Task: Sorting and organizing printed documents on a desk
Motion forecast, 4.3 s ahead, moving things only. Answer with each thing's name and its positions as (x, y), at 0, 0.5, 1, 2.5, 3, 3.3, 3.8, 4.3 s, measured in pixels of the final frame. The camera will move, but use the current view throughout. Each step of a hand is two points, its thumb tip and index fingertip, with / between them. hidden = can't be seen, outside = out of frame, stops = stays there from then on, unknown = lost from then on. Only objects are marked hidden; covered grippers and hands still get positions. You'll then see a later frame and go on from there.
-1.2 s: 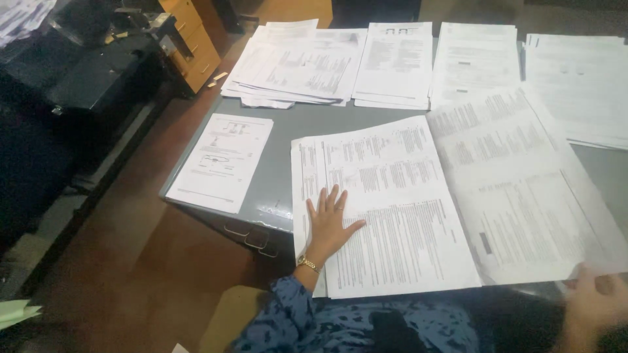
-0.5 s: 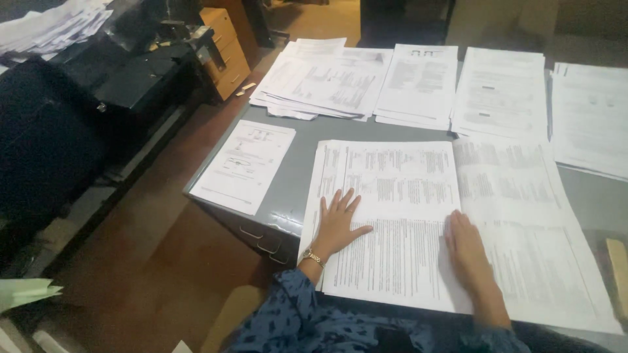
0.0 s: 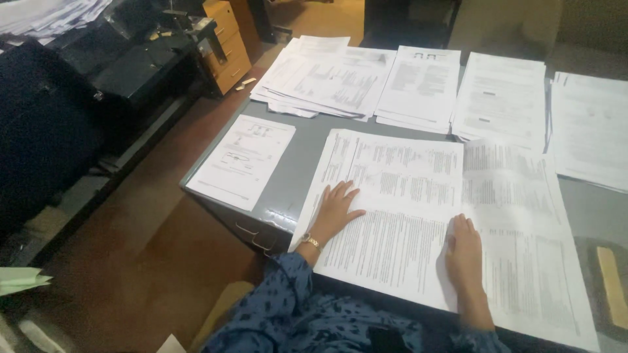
printed sheet with text and diagrams: (391, 214) (391, 214) (391, 214) (398, 218) (400, 266) (402, 266) (389, 245) (382, 233)
left hand: (368, 212)/(359, 190) (398, 308)/(395, 250) (399, 305)/(396, 250) (335, 245)/(337, 240) (401, 317)/(410, 274) (406, 321)/(417, 285) (376, 261)/(389, 258) (334, 230)/(341, 222)
right hand: (452, 237)/(457, 218) (452, 239)/(461, 221) (456, 235)/(464, 222) (459, 248)/(459, 243) (481, 271)/(491, 255) (499, 300)/(505, 285) (464, 325)/(453, 315) (420, 316)/(426, 296)

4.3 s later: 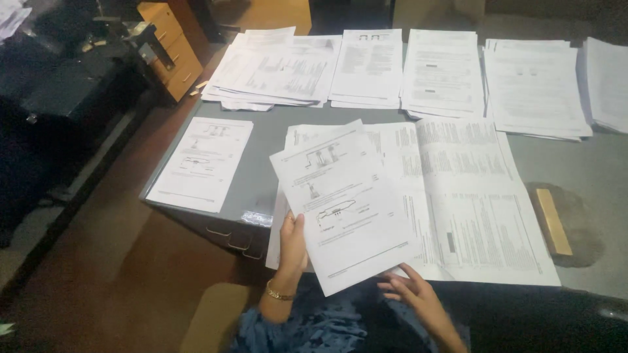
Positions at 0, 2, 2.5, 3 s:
large printed sheet with center crease: (428, 196) (400, 193) (405, 190) (409, 189)
printed sheet with text and diagrams: (345, 208) (553, 234) (553, 234) hidden
left hand: (302, 215)/(308, 207) (353, 254)/(353, 230) (370, 235)/(370, 209) (385, 219)/(383, 195)
right hand: (394, 281)/(399, 262) (487, 277)/(485, 275) unknown

